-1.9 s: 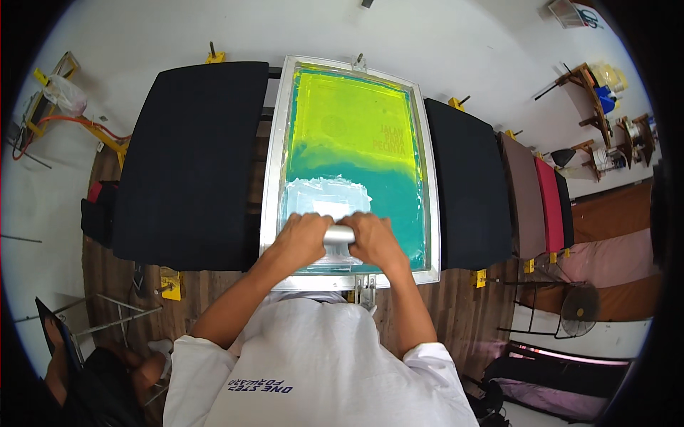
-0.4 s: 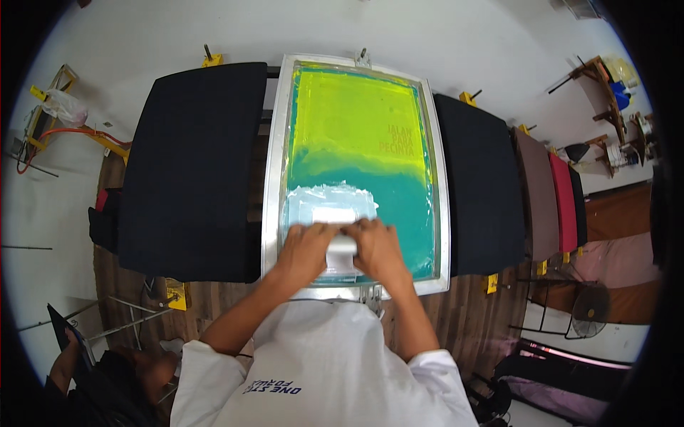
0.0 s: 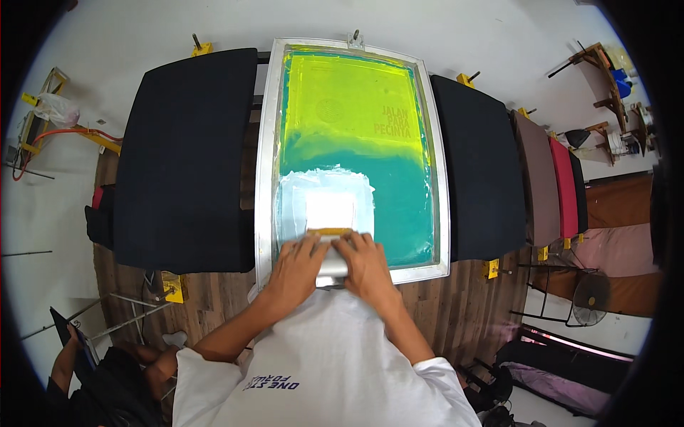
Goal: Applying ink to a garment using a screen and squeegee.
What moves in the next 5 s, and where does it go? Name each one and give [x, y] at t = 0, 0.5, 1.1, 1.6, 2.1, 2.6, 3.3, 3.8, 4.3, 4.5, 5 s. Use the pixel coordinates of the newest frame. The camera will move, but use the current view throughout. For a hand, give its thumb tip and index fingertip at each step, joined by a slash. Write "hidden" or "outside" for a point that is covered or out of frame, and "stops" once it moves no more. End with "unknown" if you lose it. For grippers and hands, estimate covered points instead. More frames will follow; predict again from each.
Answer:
metal-handled squeegee with yellow blade: [330, 252] [331, 221] [330, 228] [333, 233] [331, 231] [333, 239] [331, 241] [332, 250] [329, 254] [330, 251] [330, 260]
left hand: [307, 269]/[326, 242] [306, 236]/[326, 212] [306, 244]/[324, 217] [309, 250]/[327, 220] [307, 250]/[325, 222] [308, 255]/[327, 226] [306, 261]/[325, 232] [307, 268]/[325, 238] [308, 268]/[325, 242] [306, 270]/[325, 243] [308, 277]/[326, 251]
right hand: [351, 273]/[337, 241] [351, 237]/[338, 209] [346, 239]/[335, 217] [352, 247]/[336, 221] [349, 247]/[337, 221] [352, 253]/[337, 226] [348, 259]/[335, 231] [351, 267]/[335, 237] [346, 266]/[334, 242] [348, 269]/[334, 243] [349, 276]/[334, 248]

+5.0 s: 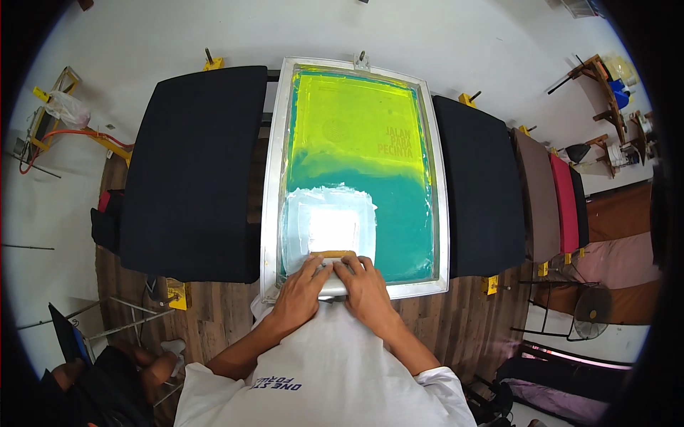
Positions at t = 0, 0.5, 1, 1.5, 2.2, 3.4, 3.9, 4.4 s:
metal-handled squeegee with yellow blade: [332, 274] [331, 277] [330, 277] [331, 282] [333, 290] [334, 285] [336, 214] [336, 286]
left hand: [311, 290]/[328, 265] [306, 294]/[327, 268] [305, 296]/[326, 270] [306, 300]/[328, 274] [311, 304]/[329, 281] [309, 294]/[328, 275] [314, 222]/[329, 207] [315, 295]/[329, 278]
right hand: [351, 290]/[337, 263] [350, 293]/[337, 266] [346, 289]/[336, 270] [349, 296]/[336, 273] [353, 307]/[339, 279] [354, 299]/[338, 272] [355, 222]/[342, 207] [355, 293]/[341, 272]

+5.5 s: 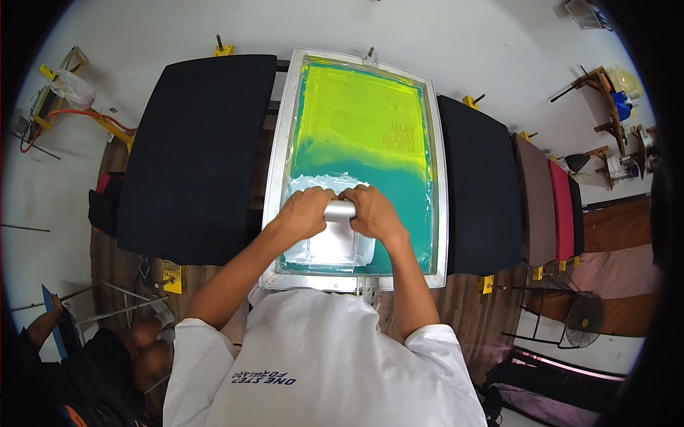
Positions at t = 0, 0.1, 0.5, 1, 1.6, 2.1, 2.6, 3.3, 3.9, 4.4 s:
metal-handled squeegee with yellow blade: [339, 210] [337, 224] [336, 246] [334, 262] [335, 240] [339, 207] [337, 274] [341, 225] [344, 245] [336, 277]
left hand: [320, 215]/[333, 204] [316, 233]/[332, 217] [314, 248]/[330, 232] [312, 268]/[328, 248] [313, 248]/[330, 230] [321, 215]/[332, 203] [317, 277]/[331, 258] [318, 228]/[336, 211] [319, 254]/[331, 243] [314, 280]/[331, 261]
right hand: [356, 219]/[343, 203] [352, 238]/[341, 217] [355, 251]/[339, 231] [349, 272]/[339, 248] [351, 255]/[341, 229] [354, 219]/[346, 202] [356, 280]/[341, 256] [355, 233]/[346, 211] [361, 255]/[348, 239] [354, 288]/[341, 261]

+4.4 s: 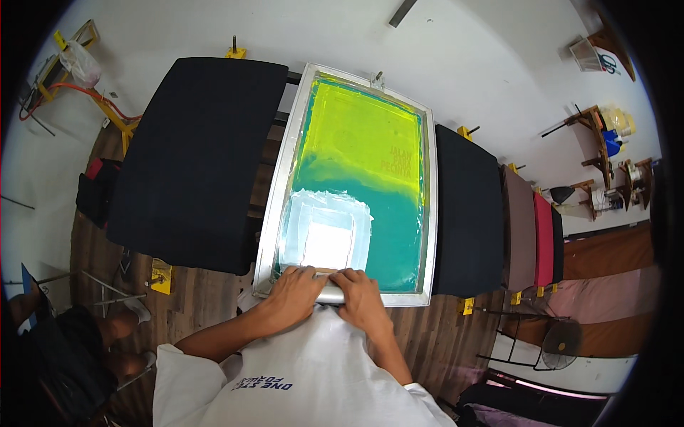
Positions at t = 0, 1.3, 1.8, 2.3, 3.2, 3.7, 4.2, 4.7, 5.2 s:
metal-handled squeegee with yellow blade: [328, 289] [318, 268] [319, 259] [314, 277] [324, 286] [330, 229] [327, 273] [322, 287] [323, 215]
left hand: [307, 291]/[324, 274] [295, 278]/[320, 256] [293, 277]/[318, 255] [292, 290]/[316, 266] [303, 296]/[323, 277] [313, 230]/[326, 221] [305, 278]/[321, 267] [300, 294]/[320, 272] [305, 221]/[320, 211]
right hand: [345, 301]/[334, 274] [331, 273]/[328, 261] [327, 272]/[325, 255] [325, 282]/[322, 264] [341, 302]/[332, 274] [342, 239]/[337, 223] [343, 284]/[334, 270] [339, 299]/[330, 275] [336, 229]/[332, 217]

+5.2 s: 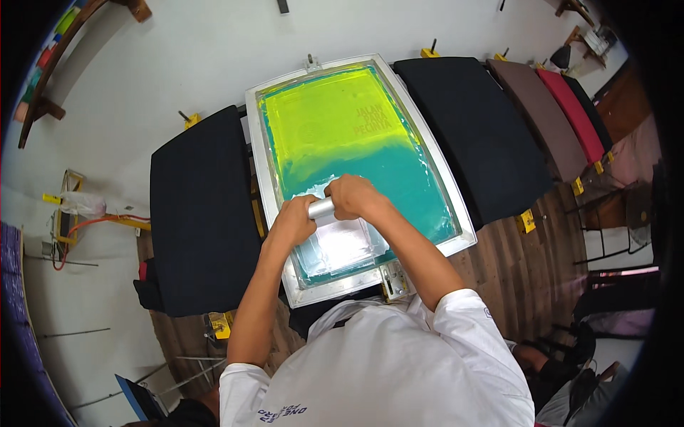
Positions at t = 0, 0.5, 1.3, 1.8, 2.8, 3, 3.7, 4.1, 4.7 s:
metal-handled squeegee with yellow blade: [323, 207] [336, 257] [348, 266] [346, 266] stops
left hand: [308, 221]/[319, 205] [320, 267]/[332, 246] [337, 284]/[338, 259] [336, 282]/[336, 258] stops
right hand: [343, 213]/[335, 204] [356, 260]/[348, 246] [399, 286]/[401, 291] [394, 293]/[396, 302] stops

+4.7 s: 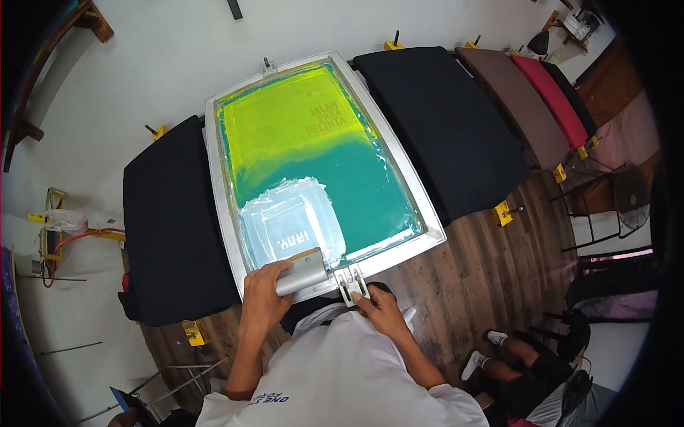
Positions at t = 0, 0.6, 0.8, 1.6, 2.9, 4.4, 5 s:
metal-handled squeegee with yellow blade: [299, 272] [299, 273] [301, 274] [306, 264] [281, 215] [294, 238] [292, 223]
aluminium-framed green and yellow printing screen: [314, 170] [303, 170] [307, 171] [300, 170] stops
left hand: [290, 291]/[289, 266] [291, 290]/[294, 265] [290, 285]/[295, 265] [292, 276]/[299, 254] [268, 229]/[274, 219] [284, 251]/[290, 229] [276, 231]/[286, 216]
right hand: [354, 295]/[362, 304] [322, 290]/[314, 263] [322, 282]/[308, 264] [326, 266]/[307, 249] [300, 218]/[292, 211] [320, 253]/[298, 231] [312, 228]/[299, 214]

